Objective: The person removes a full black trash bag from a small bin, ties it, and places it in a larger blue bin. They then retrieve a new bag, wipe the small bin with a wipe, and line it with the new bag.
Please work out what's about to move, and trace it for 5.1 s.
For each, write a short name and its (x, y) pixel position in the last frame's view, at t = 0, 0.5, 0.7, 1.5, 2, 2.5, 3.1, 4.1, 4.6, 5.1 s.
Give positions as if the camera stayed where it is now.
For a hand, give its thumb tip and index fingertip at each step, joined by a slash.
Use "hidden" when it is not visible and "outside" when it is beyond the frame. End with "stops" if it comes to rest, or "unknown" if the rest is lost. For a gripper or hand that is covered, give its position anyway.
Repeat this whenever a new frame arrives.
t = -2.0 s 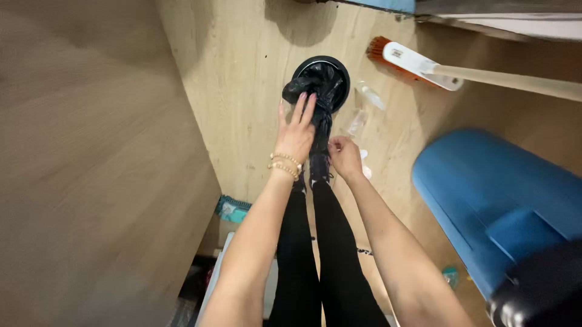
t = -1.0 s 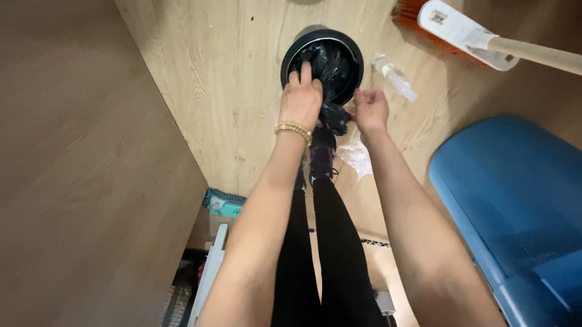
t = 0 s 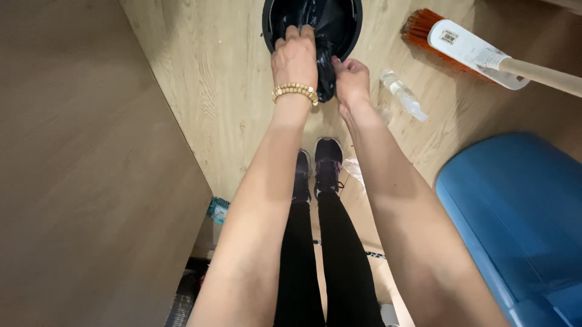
black trash bag: (320, 38) (328, 75) (334, 111) (360, 197) (348, 187) (323, 180) (334, 215) (324, 214) (308, 211) (301, 196)
left hand: (303, 46)/(303, 36) (307, 75)/(305, 53) (321, 114)/(319, 107) (327, 212)/(326, 192) (315, 198)/(308, 212) (303, 177)/(320, 173) (327, 191)/(332, 188) (307, 214)/(298, 201) (300, 208)/(288, 197) (309, 196)/(291, 175)
right hand: (333, 55)/(338, 72) (354, 70)/(353, 76) (385, 97)/(371, 104) (387, 200)/(381, 179) (385, 186)/(373, 182) (356, 200)/(357, 195) (340, 233)/(327, 222) (322, 185)/(326, 178) (322, 212)/(310, 187) (317, 189)/(320, 174)

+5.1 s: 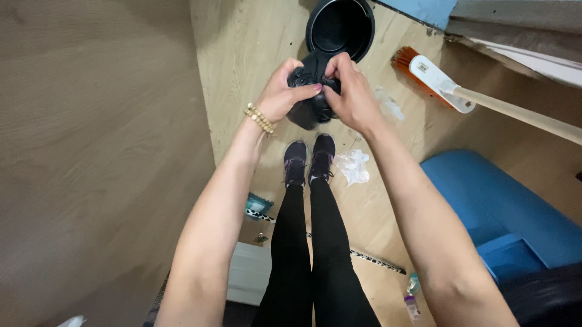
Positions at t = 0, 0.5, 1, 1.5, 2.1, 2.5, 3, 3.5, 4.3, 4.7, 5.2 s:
black trash bag: (313, 93) (308, 61) (347, 48) (316, 56) (320, 82) (309, 83) (300, 56) (290, 50) (214, 73) stops
left hand: (320, 89)/(307, 76) (315, 73)/(309, 79) (318, 67)/(299, 69) (285, 47)/(289, 56) (310, 95)/(313, 75) (301, 83)/(298, 68) (292, 78)/(287, 85) (257, 67)/(259, 63) (286, 95)/(280, 61) (322, 127)/(332, 91) (388, 202)/(417, 175)
right hand: (324, 90)/(330, 71) (313, 111)/(327, 99) (374, 68)/(379, 87) (329, 118)/(334, 118) (317, 72)/(314, 69) (315, 83)/(316, 79) (294, 89)/(308, 86) (310, 63)/(317, 71) (318, 93)/(329, 69) (387, 122)/(390, 103) (437, 201)/(443, 180)

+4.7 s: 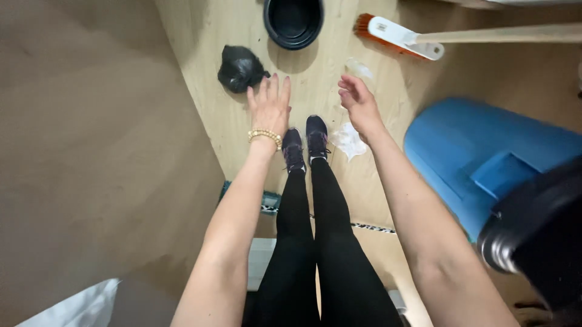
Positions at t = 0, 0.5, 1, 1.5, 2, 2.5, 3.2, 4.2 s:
green and yellow wipes pack: hidden hidden outside outside outside outside outside (374, 206)
left hand: (287, 109)/(285, 77) (349, 159)/(363, 127) (432, 206)/(466, 181) (555, 262)/outside (575, 230)/(573, 221) (563, 223)/(578, 213) outside (328, 138)/(326, 121)
right hand: (341, 94)/(341, 78) (396, 151)/(401, 132) (477, 208)/(476, 189) (554, 252)/(559, 240) (519, 216)/(513, 213) (538, 221)/(536, 219) outside (349, 202)/(390, 169)

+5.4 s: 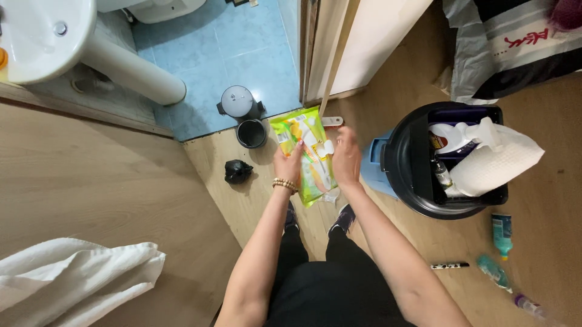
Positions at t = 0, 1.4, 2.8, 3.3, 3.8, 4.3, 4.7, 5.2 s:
green and yellow wipes pack: (306, 154) (313, 158) (318, 160) (379, 180) (459, 186) (474, 184) (500, 207) (500, 207)
white wet wipe: hidden (328, 159) (379, 172) (395, 220) (463, 228) (489, 232) (465, 224) (387, 174)
left hand: (301, 142)/(299, 141) (310, 147)/(306, 142) (316, 148)/(310, 146) (371, 170)/(366, 165) (447, 179)/(439, 172) (434, 176)/(421, 170) (428, 217)/(432, 210) (387, 163)/(390, 163)
right hand: (343, 140)/(346, 132) (326, 157)/(330, 156) (423, 162)/(424, 160) (400, 191)/(396, 197) (470, 214)/(468, 212) (469, 200)/(466, 201) (435, 180)/(433, 183) (402, 170)/(410, 163)

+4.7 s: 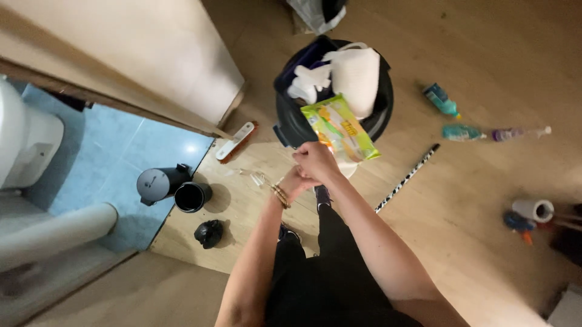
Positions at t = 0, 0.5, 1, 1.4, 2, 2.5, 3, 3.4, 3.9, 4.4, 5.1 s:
small black bin bucket: (192, 197) (192, 197) (192, 197) (192, 197) (192, 197) (192, 197) (192, 197) (179, 203) (177, 209) (161, 232) (180, 233)
white wet wipe: (346, 169) (263, 180) (245, 190) (231, 229) (232, 247) (198, 251) (194, 210) (194, 202) (183, 204) (164, 221) (207, 244)
left hand: (322, 183)/(323, 174) (258, 170)/(261, 167) (251, 202)/(246, 192) (223, 229)/(220, 232) (223, 259)/(223, 258) (203, 253)/(206, 251) (193, 228)/(194, 227) (169, 214)/(162, 218) (166, 222)/(165, 226) (135, 241)/(139, 244) (130, 241)/(133, 247)
right hand: (296, 156)/(300, 157) (264, 172)/(270, 159) (244, 205)/(248, 204) (233, 225)/(242, 226) (231, 233)/(227, 234) (187, 241)/(187, 240) (196, 203)/(194, 201) (196, 199)/(194, 195) (183, 203)/(185, 197) (161, 218)/(162, 212) (168, 253)/(166, 253)

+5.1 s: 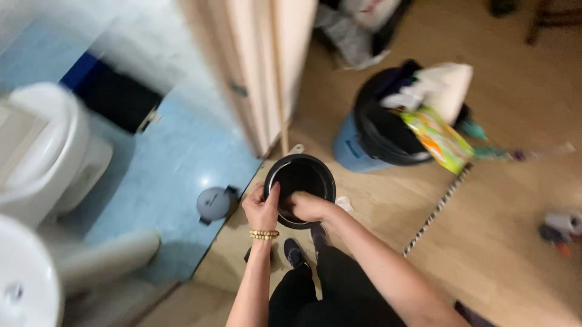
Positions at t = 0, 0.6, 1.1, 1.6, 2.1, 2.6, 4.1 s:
small black bin bucket: (299, 190) (395, 207) (429, 230) (436, 243) (418, 243) (421, 241) (351, 187)
white wet wipe: (307, 212) (384, 222) (423, 242) hidden hidden hidden (362, 204)
left hand: (274, 185)/(271, 194) (408, 197)/(400, 197) (454, 222)/(447, 220) (464, 231)/(462, 224) (444, 229)/(444, 224) (440, 225)/(436, 223) (347, 174)/(344, 169)
right hand: (290, 209)/(284, 211) (404, 237)/(392, 234) (439, 260)/(433, 258) (407, 234)/(403, 233) (390, 226)/(391, 223) (388, 233)/(390, 228) (371, 206)/(364, 207)

